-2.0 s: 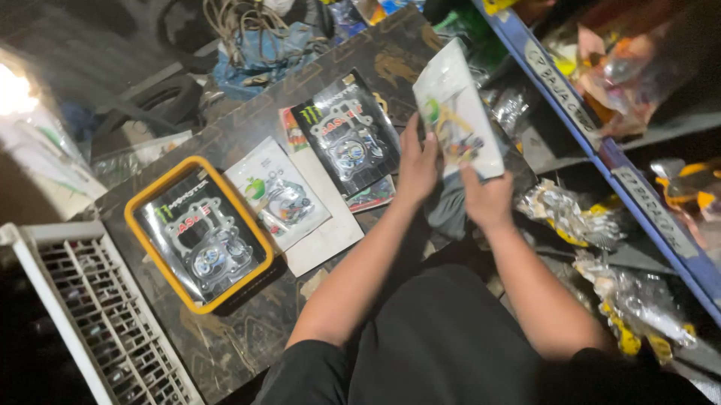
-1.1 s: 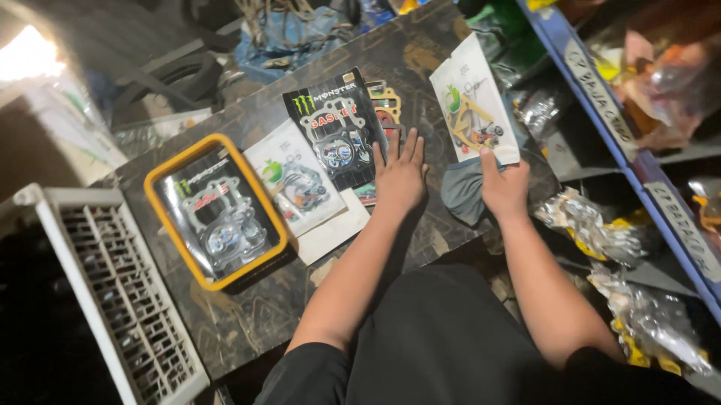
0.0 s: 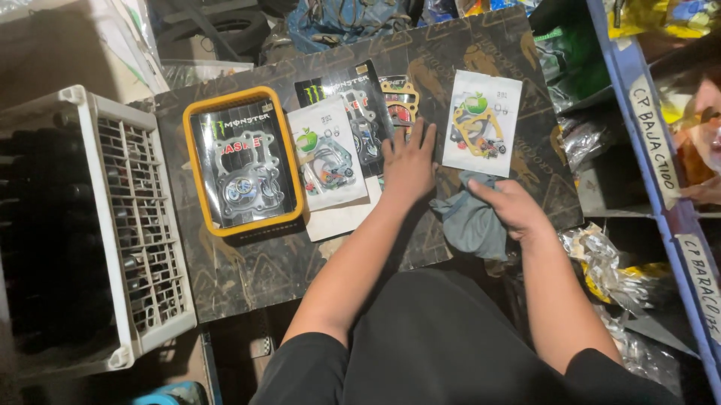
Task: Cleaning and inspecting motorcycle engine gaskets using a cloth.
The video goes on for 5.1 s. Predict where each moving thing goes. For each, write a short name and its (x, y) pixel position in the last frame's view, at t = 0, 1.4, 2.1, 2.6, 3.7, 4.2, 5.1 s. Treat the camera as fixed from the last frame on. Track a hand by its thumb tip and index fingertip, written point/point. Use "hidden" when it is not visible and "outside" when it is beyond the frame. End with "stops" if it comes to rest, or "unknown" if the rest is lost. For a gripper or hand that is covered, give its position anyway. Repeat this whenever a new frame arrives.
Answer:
gray-blue cloth: (472, 219) (407, 130) (415, 138) (417, 126) (394, 140) (399, 135) (408, 141)
loose black head gasket: hidden (378, 145) (360, 165) (358, 163) (365, 154) (368, 155) (366, 142)
left hand: (434, 167)/(432, 127) (358, 145)/(378, 133) (310, 155)/(350, 126) (307, 146)/(353, 114) (358, 149)/(360, 134) (361, 150)/(365, 136) (349, 142)/(351, 127)
right hand: (471, 181)/(471, 192) (394, 165)/(391, 151) (424, 129)/(419, 122) (420, 100)/(424, 116) (401, 143)/(396, 132) (404, 142)/(401, 142) (438, 103)/(416, 108)

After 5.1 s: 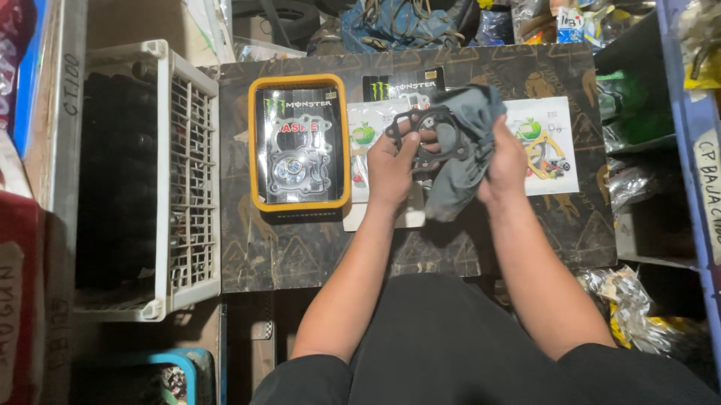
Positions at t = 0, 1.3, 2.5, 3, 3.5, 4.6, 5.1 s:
gray-blue cloth: (467, 146) (429, 137) (456, 197) (523, 182) (548, 188) (472, 180) (411, 182)
loose black head gasket: (427, 139) hidden (429, 132) (521, 126) (546, 127) (538, 146) (538, 146)
left hand: (411, 136)/(415, 122) (398, 134)/(428, 113) (398, 129)/(437, 86) (507, 159)/(505, 143) (537, 158)/(524, 150) (457, 167)/(444, 139) (394, 179)/(380, 150)
right hand: (508, 115)/(482, 116) (419, 160)/(421, 154) (459, 167)/(453, 163) (539, 154)/(552, 143) (566, 160)/(577, 153) (472, 150)/(480, 142) (406, 159)/(411, 144)

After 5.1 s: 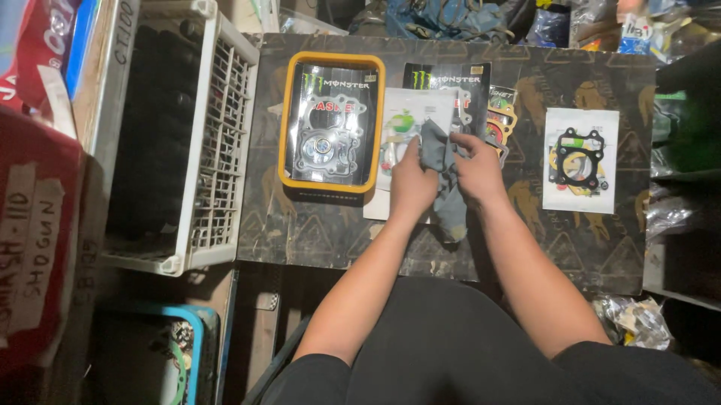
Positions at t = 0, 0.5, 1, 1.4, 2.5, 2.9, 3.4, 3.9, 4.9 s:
gray-blue cloth: (443, 178) (506, 177) (496, 119) (448, 118) (454, 144) (443, 165) (487, 134) (447, 162) (486, 131)
white apple-logo packet with gray gasket: (408, 135) (470, 142) (464, 138) (469, 139) (485, 134) (468, 128) (484, 174) (459, 115) (453, 171)
left hand: (428, 171)/(418, 139) (465, 155)/(441, 128) (461, 160)/(457, 135) (446, 153)/(444, 132) (458, 160)/(454, 134) (449, 153)/(451, 136) (457, 177)/(469, 146) (420, 149)/(420, 132) (399, 136)/(474, 141)
right hand: (443, 153)/(450, 138) (510, 153)/(509, 145) (487, 140)/(506, 125) (467, 176)/(474, 132) (453, 161)/(461, 125) (458, 168)/(454, 136) (516, 145)/(515, 110) (466, 187)/(453, 168) (522, 149)/(528, 115)

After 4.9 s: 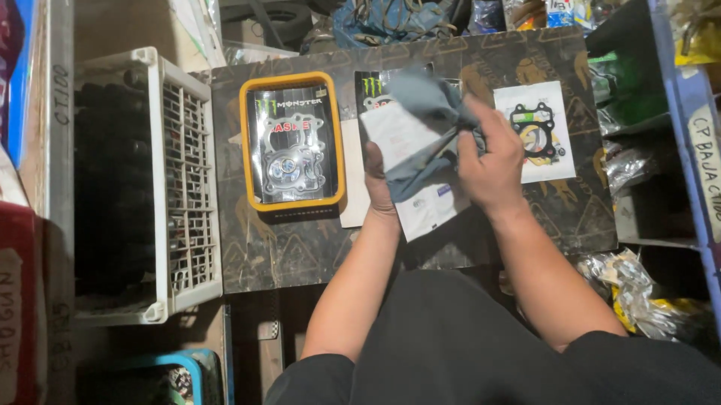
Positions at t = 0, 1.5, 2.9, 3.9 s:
gray-blue cloth: (428, 124) (427, 111) (494, 196) (568, 184)
white apple-logo packet with gray gasket: (415, 166) (413, 168) (492, 109) (564, 113)
left hand: (353, 145)/(424, 135) (369, 140)/(415, 127) (460, 132)/(425, 100) (525, 133)/(503, 93)
right hand: (465, 134)/(462, 102) (426, 133)/(427, 121) (554, 172)/(529, 142) (601, 159)/(586, 169)

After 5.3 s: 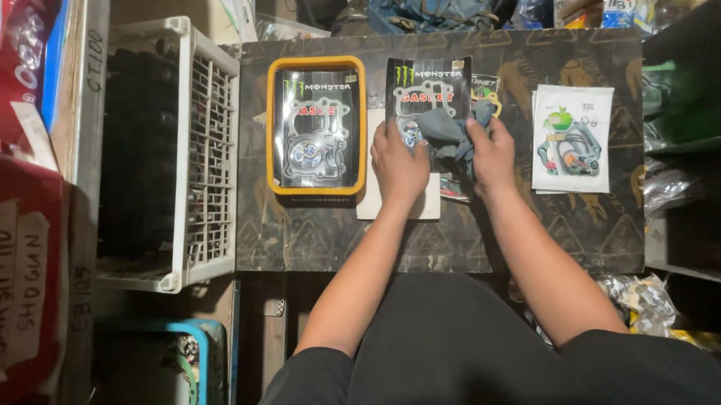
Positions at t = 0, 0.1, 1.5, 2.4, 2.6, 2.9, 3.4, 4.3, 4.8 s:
gray-blue cloth: (451, 133) (450, 132) (412, 102) (427, 136) (418, 120) (506, 101) (458, 124) (479, 97) (445, 119)
black Monster gasket pack: (428, 115) (426, 116) (452, 124) (441, 122) (457, 113) (454, 116) (446, 143) (462, 151) (455, 142)
left hand: (421, 144)/(395, 119) (416, 145)/(386, 121) (432, 167)/(424, 134) (416, 155)/(413, 138) (417, 154)/(418, 145) (427, 143)/(398, 115) (481, 130)/(456, 123) (443, 186)/(434, 125) (428, 176)/(413, 123)
right hand: (471, 119)/(472, 120) (471, 120)/(471, 119) (445, 132)/(430, 115) (463, 154)/(458, 126) (439, 165)/(438, 136) (516, 130)/(516, 111) (467, 149)/(481, 114) (485, 104)/(487, 82) (460, 131)/(455, 118)

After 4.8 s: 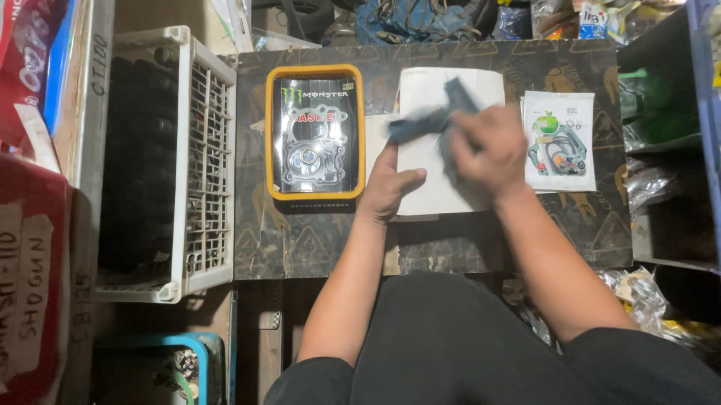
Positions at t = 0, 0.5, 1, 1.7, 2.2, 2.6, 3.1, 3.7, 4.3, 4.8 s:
gray-blue cloth: (442, 121) (488, 87) (457, 117) (459, 131) (463, 129) (469, 165) (514, 145) (534, 147) (614, 166) (611, 164)
black Monster gasket pack: (447, 146) (456, 162) (437, 134) (434, 136) (443, 119) (447, 108) (459, 114) (513, 119) (567, 133) (565, 134)
left hand: (426, 178)/(409, 128) (431, 177)/(438, 129) (418, 145)/(408, 119) (409, 141)/(403, 118) (416, 128)/(411, 107) (427, 135)/(469, 107) (414, 154)/(401, 120) (471, 156)/(459, 122) (524, 162)/(514, 131) (533, 168)/(517, 142)
right hand: (456, 132)/(451, 121) (437, 119)/(434, 80) (453, 124)/(458, 108) (457, 117)/(467, 94) (412, 152)/(414, 121) (445, 157)/(463, 123) (509, 133)/(519, 107) (523, 147)/(529, 126) (560, 157)/(567, 139) (551, 160)/(556, 143)

